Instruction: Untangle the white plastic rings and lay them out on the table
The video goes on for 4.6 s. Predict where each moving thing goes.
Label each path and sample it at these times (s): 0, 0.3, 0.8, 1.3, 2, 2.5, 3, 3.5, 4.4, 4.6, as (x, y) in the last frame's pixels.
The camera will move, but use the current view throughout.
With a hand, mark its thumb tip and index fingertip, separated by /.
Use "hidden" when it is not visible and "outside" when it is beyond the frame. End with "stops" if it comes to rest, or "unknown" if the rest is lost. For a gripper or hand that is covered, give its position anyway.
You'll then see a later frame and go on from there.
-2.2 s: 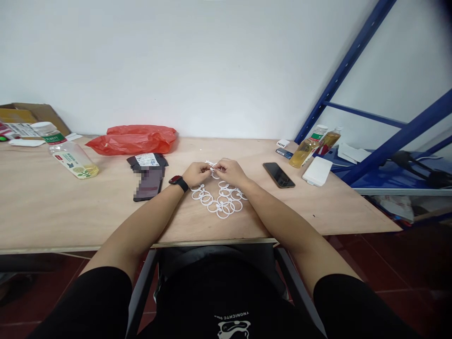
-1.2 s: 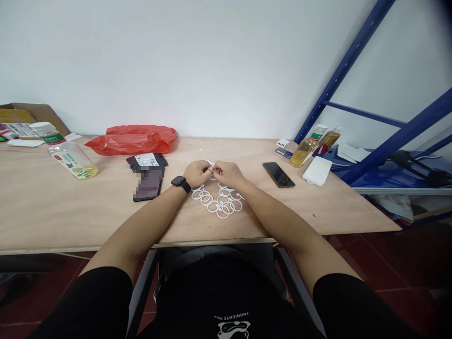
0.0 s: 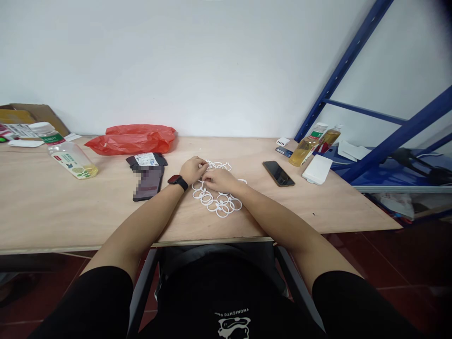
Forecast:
white plastic ring: (198, 192) (212, 171) (213, 171) (214, 171) (205, 171) hidden hidden hidden hidden hidden
white plastic ring: hidden (200, 191) (200, 191) (200, 191) (200, 191) (201, 190) (211, 172) (214, 171) (206, 168) (206, 168)
left hand: (207, 164)/(207, 166) (212, 167)/(211, 172) (213, 167)/(214, 171) (216, 170)/(215, 173) (207, 165)/(206, 165) (208, 166)/(208, 165) (212, 167)/(209, 174) (215, 168)/(211, 176) (211, 168)/(207, 165) (211, 168)/(210, 165)
right hand: (206, 181)/(203, 182) (217, 166)/(213, 165) (217, 167)/(213, 166) (219, 168)/(214, 168) (218, 170)/(213, 170) (208, 186)/(203, 187) (216, 169)/(211, 166) (217, 167)/(213, 166) (219, 182)/(214, 179) (222, 181)/(214, 179)

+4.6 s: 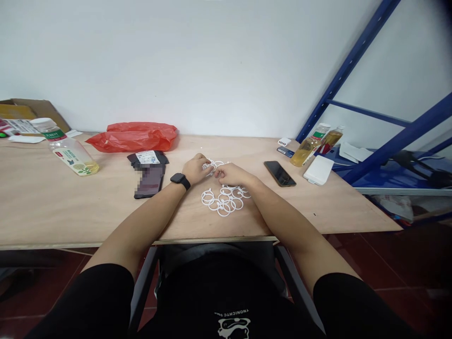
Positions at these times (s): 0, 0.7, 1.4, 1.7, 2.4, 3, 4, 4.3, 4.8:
white plastic ring: (218, 178) (218, 172) (218, 169) (218, 169) (214, 167) hidden hidden hidden hidden
white plastic ring: hidden hidden hidden hidden (242, 181) (228, 169) (218, 172) (218, 172) (232, 162)
left hand: (212, 167)/(211, 164) (218, 176)/(218, 177) (218, 168)/(217, 171) (221, 172)/(218, 172) (211, 167)/(214, 161) (225, 170)/(225, 170) (215, 171)/(219, 171) (214, 169)/(218, 169) (212, 185)/(211, 186)
right hand: (223, 180)/(215, 178) (223, 172)/(217, 171) (220, 169)/(218, 168) (222, 169)/(220, 168) (241, 175)/(234, 174) (230, 166)/(228, 166) (220, 173)/(216, 175) (219, 172)/(216, 174) (236, 161)/(232, 159)

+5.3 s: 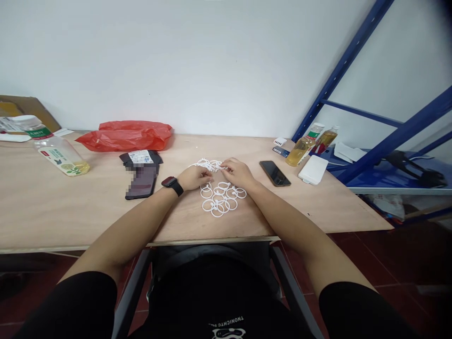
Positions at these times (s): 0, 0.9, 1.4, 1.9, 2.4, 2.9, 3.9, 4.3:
white plastic ring: (206, 189) (213, 180) (214, 178) (215, 177) (212, 166) hidden hidden hidden
white plastic ring: hidden (209, 188) (209, 188) (209, 188) (209, 188) (209, 184) (216, 178) (216, 178)
left hand: (213, 180)/(210, 180) (215, 176)/(214, 175) (216, 176)/(214, 175) (217, 176)/(215, 175) (210, 168)/(208, 170) (211, 176)/(211, 176) (217, 176)/(213, 180) (219, 177)/(215, 181)
right hand: (223, 170)/(220, 167) (217, 177)/(213, 174) (220, 176)/(215, 173) (221, 176)/(216, 173) (221, 169)/(216, 161) (216, 181)/(212, 182) (220, 174)/(216, 172) (222, 174)/(218, 175)

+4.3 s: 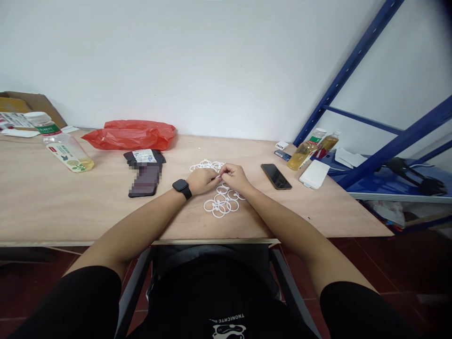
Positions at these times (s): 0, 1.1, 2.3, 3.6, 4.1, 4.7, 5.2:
white plastic ring: (225, 186) (221, 179) (220, 176) hidden hidden hidden hidden
white plastic ring: (222, 190) (222, 190) (222, 190) (220, 179) stops

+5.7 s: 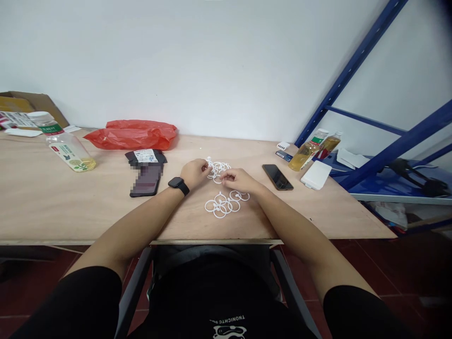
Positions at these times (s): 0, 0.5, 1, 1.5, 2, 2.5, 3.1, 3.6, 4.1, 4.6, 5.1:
white plastic ring: (220, 199) (219, 190) (220, 180) (221, 180) (212, 170) hidden hidden hidden hidden hidden hidden
white plastic ring: hidden hidden hidden hidden (242, 190) (235, 182) (222, 178) (221, 178) (222, 180) (222, 183) (211, 171)
left hand: (211, 168)/(207, 170) (217, 175)/(216, 176) (218, 177)/(218, 179) (221, 179)/(221, 182) (211, 169)/(212, 166) (219, 176)/(219, 174) (222, 176)/(218, 181) (223, 176)/(218, 180) (224, 182)/(222, 184) (218, 177)/(219, 179) (208, 167)/(207, 169)
right hand: (224, 181)/(220, 179) (222, 187)/(220, 188) (225, 177)/(219, 174) (226, 177)/(222, 178) (238, 183)/(233, 180) (235, 179)/(231, 176) (225, 174)/(222, 173) (226, 175)/(220, 172) (227, 176)/(221, 177) (227, 172)/(221, 170) (239, 192)/(239, 189)

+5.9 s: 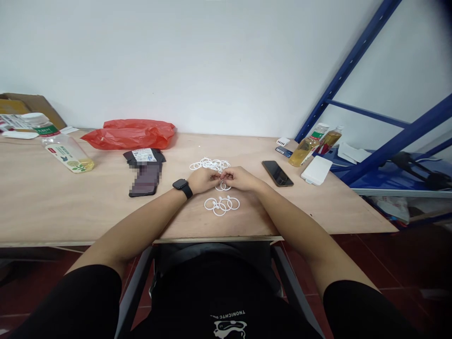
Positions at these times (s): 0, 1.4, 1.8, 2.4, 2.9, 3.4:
white plastic ring: (220, 185) (215, 177) stops
white plastic ring: (226, 185) (225, 179) (226, 179) (224, 178) stops
left hand: (220, 180)/(221, 180) (213, 173)/(219, 170) (211, 172)/(216, 172) (216, 170)/(220, 167) stops
right hand: (226, 182)/(221, 181) (229, 176)/(221, 174) (229, 177)/(221, 175) (226, 174)/(221, 172) (224, 172)/(221, 174) (221, 172)/(218, 173)

